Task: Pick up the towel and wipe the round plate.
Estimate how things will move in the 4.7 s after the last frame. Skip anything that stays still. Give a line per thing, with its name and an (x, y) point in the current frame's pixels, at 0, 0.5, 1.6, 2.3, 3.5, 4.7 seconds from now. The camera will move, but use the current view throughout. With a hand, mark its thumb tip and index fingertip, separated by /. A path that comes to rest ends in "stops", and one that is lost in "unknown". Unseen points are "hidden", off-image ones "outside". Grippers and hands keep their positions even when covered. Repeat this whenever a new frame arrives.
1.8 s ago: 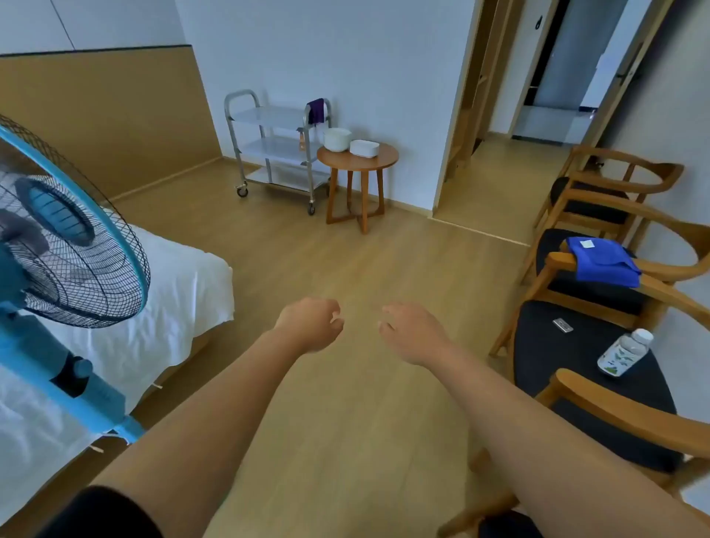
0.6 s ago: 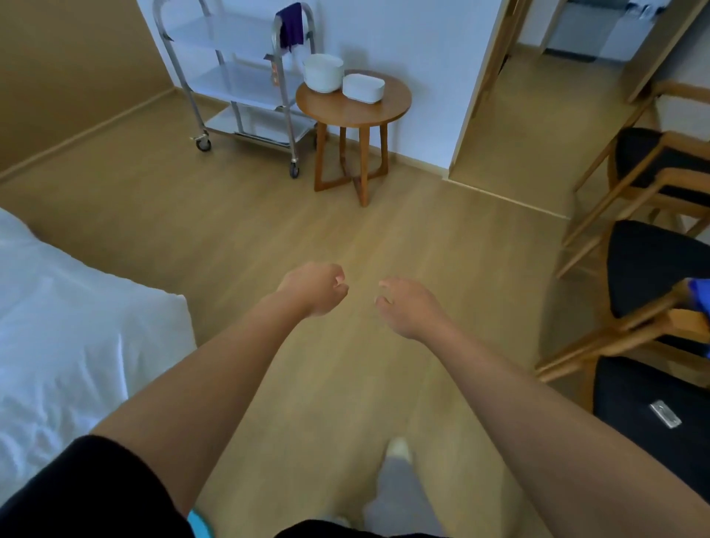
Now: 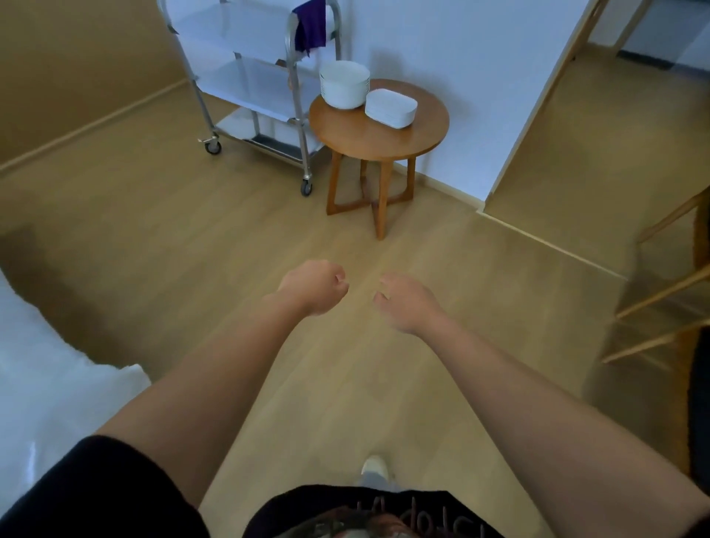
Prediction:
purple towel: (309, 24) (309, 24) (309, 24) (309, 24) (316, 14) (350, 75)
left hand: (345, 277)/(341, 275) (330, 182)/(328, 186) (283, 61)/(283, 68) (296, 16)/(298, 21) outside/(309, 5) (320, 64)/(317, 65)
right hand: (378, 291)/(383, 284) (350, 196)/(356, 195) (302, 72)/(307, 77) (307, 29)/(310, 32) (318, 18)/(324, 19) (352, 47)/(356, 56)

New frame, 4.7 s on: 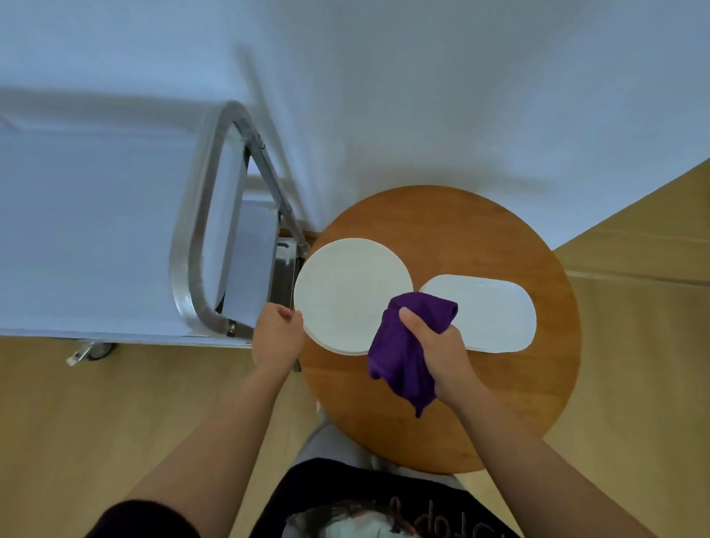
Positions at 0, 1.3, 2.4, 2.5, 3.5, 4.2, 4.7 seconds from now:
purple towel: (404, 346) (408, 331) (357, 261) (359, 267) (434, 276) (371, 249) (394, 245)
round white plate: (353, 295) (351, 291) (387, 253) (388, 255) (380, 291) (392, 287) (384, 247)
left hand: (296, 310)/(289, 313) (298, 272)/(312, 278) (291, 227)/(330, 224) (289, 228)/(333, 232) (299, 232)/(337, 243) (312, 213)/(351, 235) (289, 194)/(329, 217)
right hand: (399, 308)/(406, 307) (415, 298)/(422, 303) (312, 272)/(316, 215) (315, 280)/(316, 223) (456, 236)/(444, 257) (338, 294)/(328, 242) (358, 268)/(396, 200)

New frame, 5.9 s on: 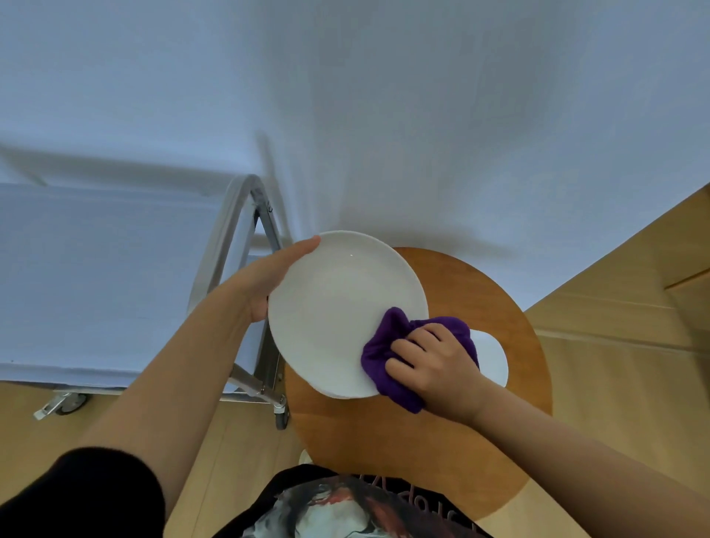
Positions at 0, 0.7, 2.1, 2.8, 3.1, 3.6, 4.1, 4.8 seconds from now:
purple towel: (402, 353) (415, 355) (370, 354) (455, 339) (382, 262) (406, 270) (434, 301) (446, 304)
round white plate: (348, 314) (360, 321) (369, 297) (354, 299) (356, 331) (352, 328) (361, 281) (368, 296)
left hand: (322, 240)/(327, 263) (305, 258)/(326, 266) (310, 248)/(321, 261) (327, 298)/(330, 277) (368, 327)/(375, 297) (342, 328)/(356, 300) (355, 276)/(349, 252) (331, 245)/(361, 244)
right hand: (392, 362)/(390, 367) (416, 390)/(408, 367) (355, 379)/(358, 359) (430, 309)/(432, 319) (358, 291)/(358, 242) (381, 266)/(388, 241) (408, 283)/(416, 275) (425, 281)/(422, 295)

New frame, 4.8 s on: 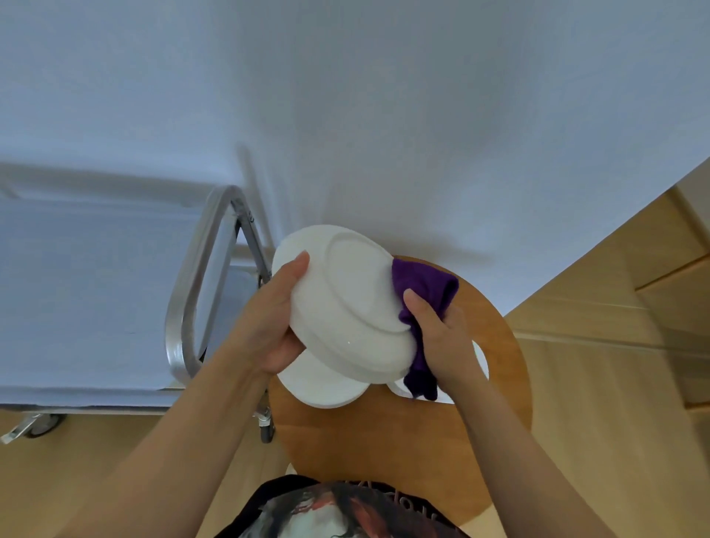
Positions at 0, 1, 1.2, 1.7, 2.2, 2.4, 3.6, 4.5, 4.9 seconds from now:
purple towel: (423, 311) (376, 278) (353, 293) (370, 324) (404, 330) (413, 373) (450, 477) (388, 387) (382, 377)
round white plate: (346, 304) (341, 299) (323, 282) (318, 289) (372, 301) (368, 313) (391, 455) (383, 462) (383, 462)
round white plate: (319, 379) (319, 379) (319, 379) (319, 379) (319, 379) (319, 379) (319, 379) (319, 379) (299, 324)
left hand: (307, 255)/(337, 254) (341, 268)/(362, 266) (313, 254)/(340, 259) (299, 261)/(312, 260) (388, 334)/(384, 342) (406, 367)/(417, 313) (340, 451)/(342, 451) (278, 365)/(280, 354) (281, 329)/(280, 328)
right hand: (401, 288)/(399, 302) (364, 287)/(366, 299) (345, 322)/(330, 301) (356, 352)/(366, 302) (396, 282)/(378, 294) (391, 320)/(390, 315) (431, 457)/(444, 463) (386, 366)/(392, 367) (391, 351)/(393, 355)

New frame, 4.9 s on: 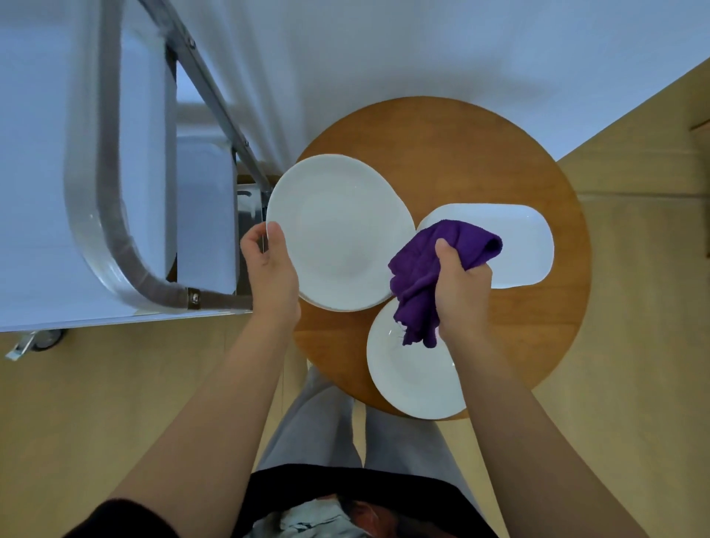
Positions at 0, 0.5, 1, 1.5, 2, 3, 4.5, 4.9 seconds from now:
purple towel: (430, 274) (421, 257) (406, 242) (435, 308) (516, 298) (478, 316) (561, 312) (442, 293)
round white plate: (338, 231) (351, 246) (390, 263) (408, 261) (439, 308) (459, 277) (427, 329) (461, 373)
left hand: (275, 221)/(273, 219) (277, 225)/(306, 219) (315, 233)/(340, 223) (325, 241)/(356, 238) (358, 280)/(387, 264) (376, 279)/(405, 250) (396, 345)/(401, 307) (487, 367)/(475, 316)
right hand: (442, 238)/(446, 244) (404, 237)/(430, 222) (337, 223)/(363, 185) (377, 358)/(351, 315) (470, 300)/(466, 275) (439, 334)/(435, 287) (558, 278)/(551, 287) (442, 319)/(403, 253)

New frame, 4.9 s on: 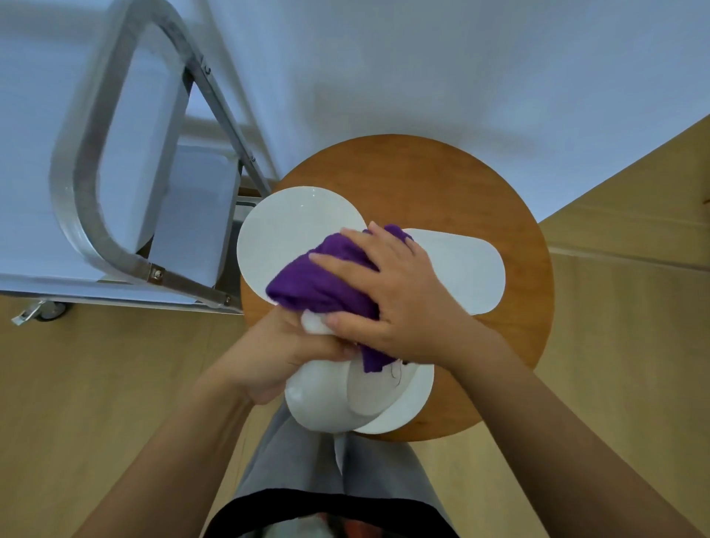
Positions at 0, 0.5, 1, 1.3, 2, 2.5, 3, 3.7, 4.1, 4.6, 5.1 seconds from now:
purple towel: (335, 283) (434, 302) (451, 322) (424, 334) (417, 281) (415, 358) (459, 402) (463, 418) (451, 406) (444, 370) (368, 298)
round white plate: (346, 361) (342, 307) (368, 324) (361, 303) (374, 309) (353, 312) (394, 331) (377, 378) (374, 371) stops
left hand: (356, 350)/(365, 310) (306, 315)/(320, 279) (322, 270)/(341, 257) (342, 272)/(359, 257) (392, 314)/(413, 296) (343, 301)/(358, 271) (433, 422)/(433, 342) (308, 359)/(310, 385) (307, 354)/(309, 365) (251, 305)/(257, 316) (239, 260)/(241, 267)
right hand: (326, 303)/(310, 245) (413, 276)/(408, 256) (427, 295)/(423, 283) (423, 303)/(427, 284) (417, 248)/(388, 247) (420, 341)/(410, 352) (443, 339)/(436, 325) (437, 379)/(445, 385) (431, 366)/(441, 370) (432, 325)/(441, 339) (365, 260)/(369, 272)

